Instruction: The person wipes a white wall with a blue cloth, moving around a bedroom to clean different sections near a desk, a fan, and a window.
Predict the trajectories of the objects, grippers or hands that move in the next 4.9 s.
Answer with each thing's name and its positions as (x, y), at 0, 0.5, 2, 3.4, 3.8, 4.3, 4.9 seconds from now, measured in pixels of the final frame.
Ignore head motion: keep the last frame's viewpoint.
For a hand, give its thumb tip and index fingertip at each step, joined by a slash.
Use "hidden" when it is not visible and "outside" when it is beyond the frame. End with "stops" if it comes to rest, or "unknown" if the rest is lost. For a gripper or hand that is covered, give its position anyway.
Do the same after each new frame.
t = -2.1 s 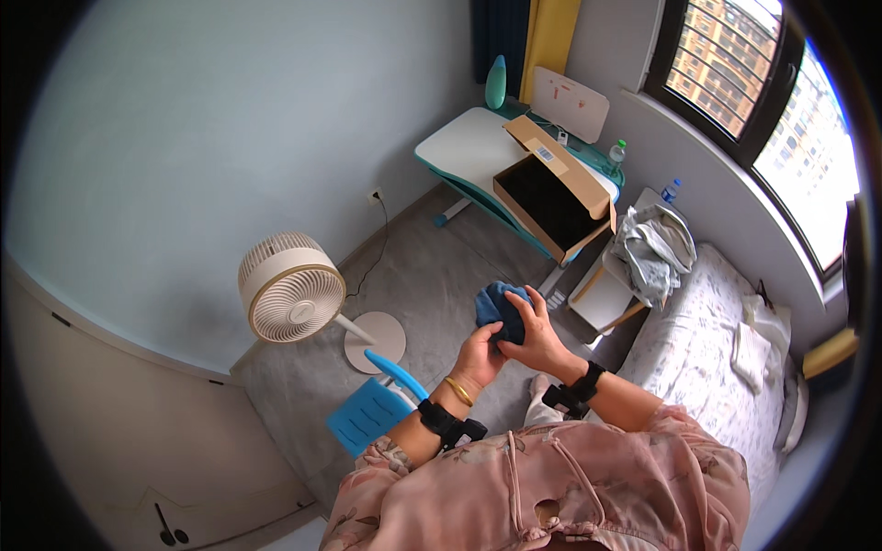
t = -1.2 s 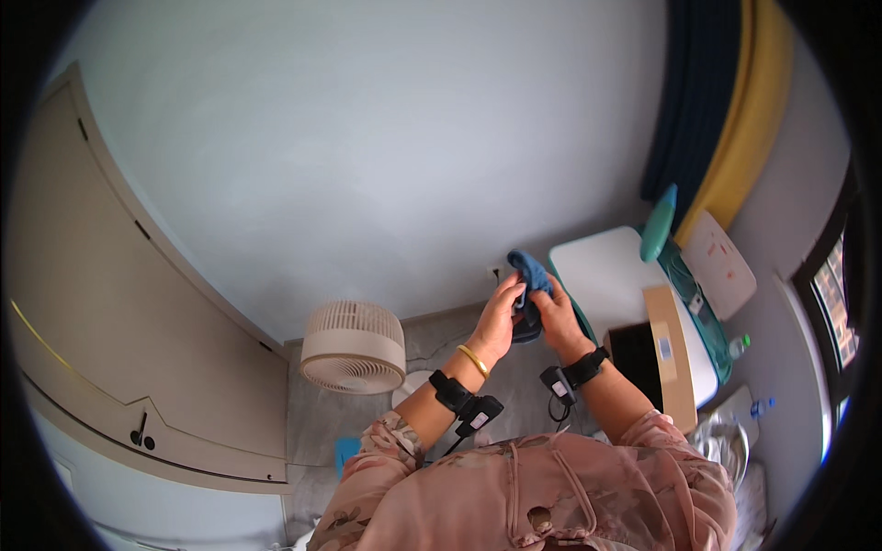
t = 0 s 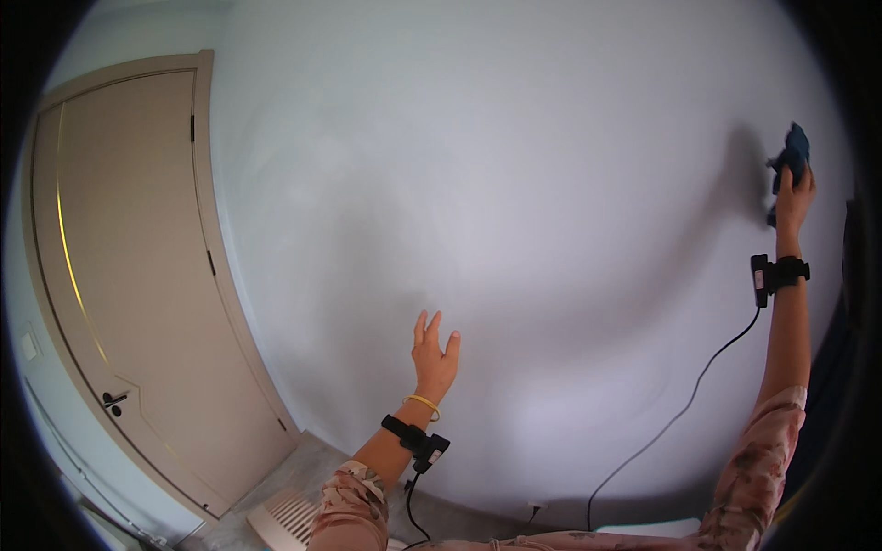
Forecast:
blue cloth: (791, 160) hidden (270, 144) (330, 88) hidden (365, 169) hidden
left hand: (455, 334)/(440, 313) (458, 335)/(436, 300) (421, 381)/(415, 341) (446, 294)/(416, 252) (453, 287)/(423, 248) (456, 295)/(430, 257) unknown

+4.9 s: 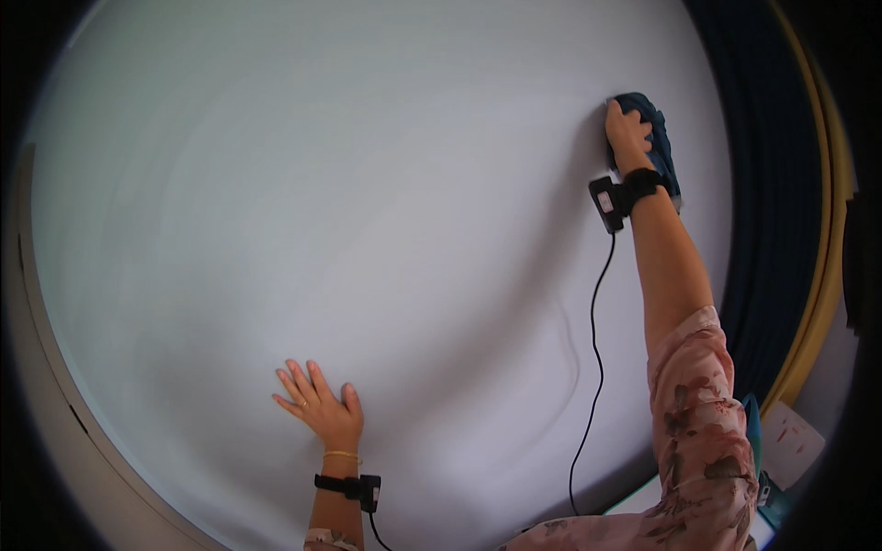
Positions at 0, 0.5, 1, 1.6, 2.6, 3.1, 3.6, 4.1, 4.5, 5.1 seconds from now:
blue cloth: (645, 132) (277, 349) (609, 95) (387, 363) (268, 141) (229, 305) (221, 380) (149, 251) (136, 298) (165, 371)
right hand: (604, 98)/(625, 109) (324, 351)/(297, 339) (580, 88)/(608, 92) (395, 362)/(356, 358) (260, 166)/(249, 135) (251, 282)/(228, 282) (213, 371)/(204, 373) (156, 266)/(145, 251) (144, 293)/(131, 289) (175, 368)/(168, 373)

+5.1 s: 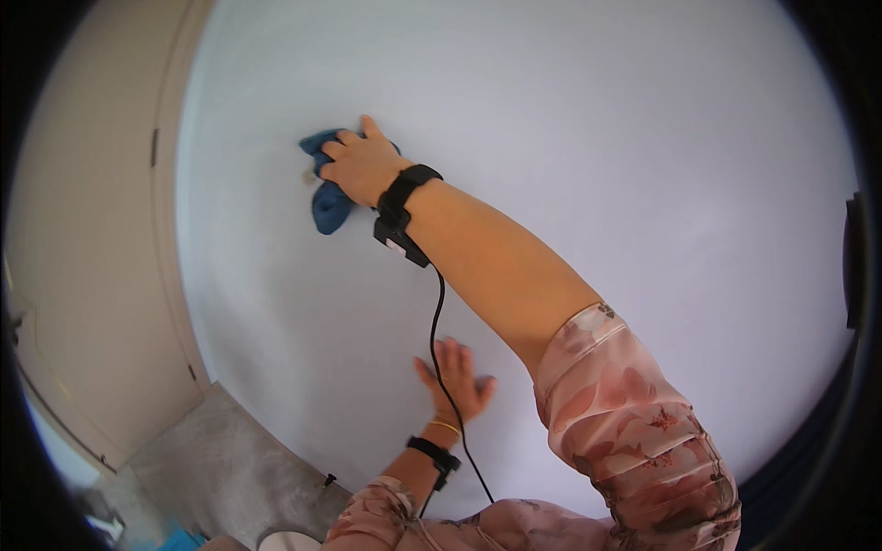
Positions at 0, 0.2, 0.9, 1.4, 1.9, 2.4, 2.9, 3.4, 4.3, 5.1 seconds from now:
blue cloth: (335, 174) (460, 174) (753, 346) (695, 386) (531, 425) (737, 380) (566, 368) (508, 422) (461, 275) (550, 286)
left hand: (491, 378)/(463, 346) (475, 367)/(448, 334) (487, 349)/(467, 313) (469, 359)/(448, 327) (474, 359)/(455, 327) (485, 362)/(465, 327) (467, 369)/(451, 339) (451, 373)/(437, 348) (399, 388)/(375, 384) (419, 364)/(389, 357)
right hand: (352, 180)/(335, 177) (483, 176)/(457, 162) (739, 344)/(755, 347) (688, 397)/(703, 388) (535, 430)/(529, 419) (707, 383)/(730, 385) (580, 387)/(577, 376) (510, 422)/(501, 416) (472, 287)/(467, 274) (570, 310)/(557, 293)

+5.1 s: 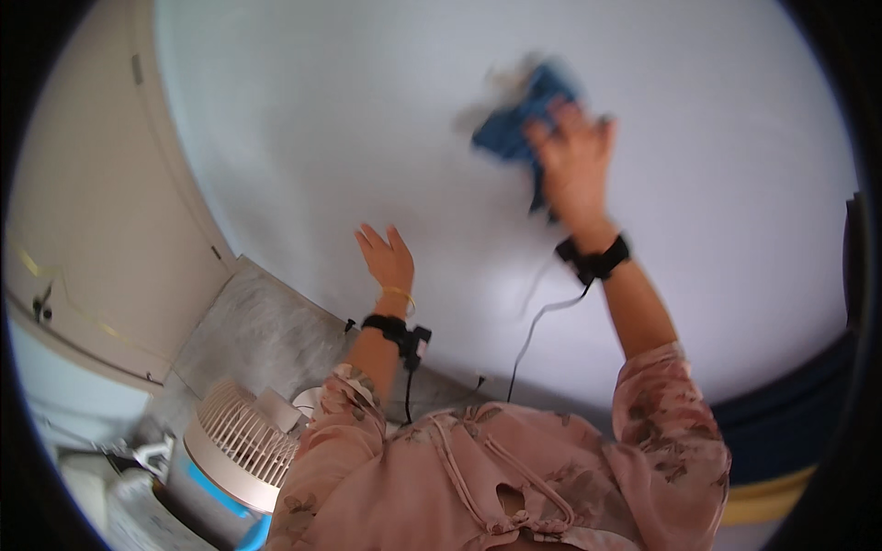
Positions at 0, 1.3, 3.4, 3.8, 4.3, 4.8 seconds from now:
blue cloth: (529, 124) (588, 367) (746, 391) hidden hidden (764, 371)
left hand: (395, 225)/(365, 222) (454, 226)/(418, 175) (432, 223)/(408, 189) (493, 256)/(489, 208) (556, 277)/(578, 243) (646, 36)/outside
right hand: (559, 155)/(539, 132) (584, 383)/(592, 390) (755, 367)/(758, 368) unknown

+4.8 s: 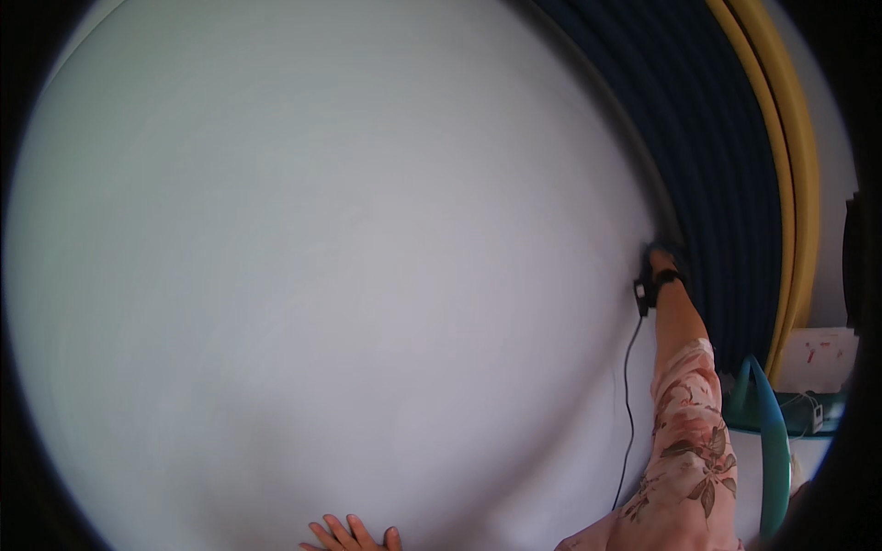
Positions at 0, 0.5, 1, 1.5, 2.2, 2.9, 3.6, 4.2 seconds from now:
blue cloth: (663, 255) (471, 401) (666, 300) (489, 463) (674, 293) (545, 201) (597, 231) (690, 389)
left hand: (390, 531)/(345, 516) (515, 511)/(496, 503) (527, 497)/(508, 490) (531, 504)/(511, 496) (518, 519)/(494, 515) (581, 497)/(565, 485) (571, 502)/(553, 490) (589, 483)/(576, 467)
right hand: (656, 270)/(656, 265) (480, 408)/(467, 402) (653, 296)/(665, 298) (508, 456)/(490, 459) (666, 289)/(676, 290) (553, 212)/(550, 174) (596, 212)/(594, 198) (684, 393)/(684, 389)

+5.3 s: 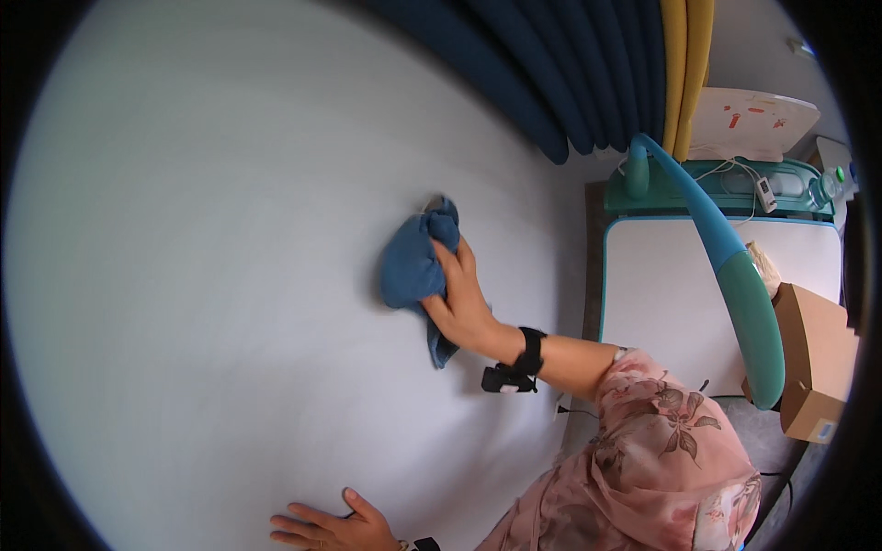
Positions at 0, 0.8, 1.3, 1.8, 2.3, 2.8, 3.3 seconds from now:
blue cloth: (418, 264) (417, 222) (452, 347) (529, 343) (443, 354) (285, 378) (345, 478)
left hand: (350, 492)/(285, 509) (333, 461)/(275, 470) unknown
right hand: (433, 275)/(441, 239) (427, 241)/(433, 196) (443, 361)/(451, 317) (521, 338)/(532, 346) (432, 384)/(443, 352) (297, 375)/(265, 361) (353, 464)/(331, 478)

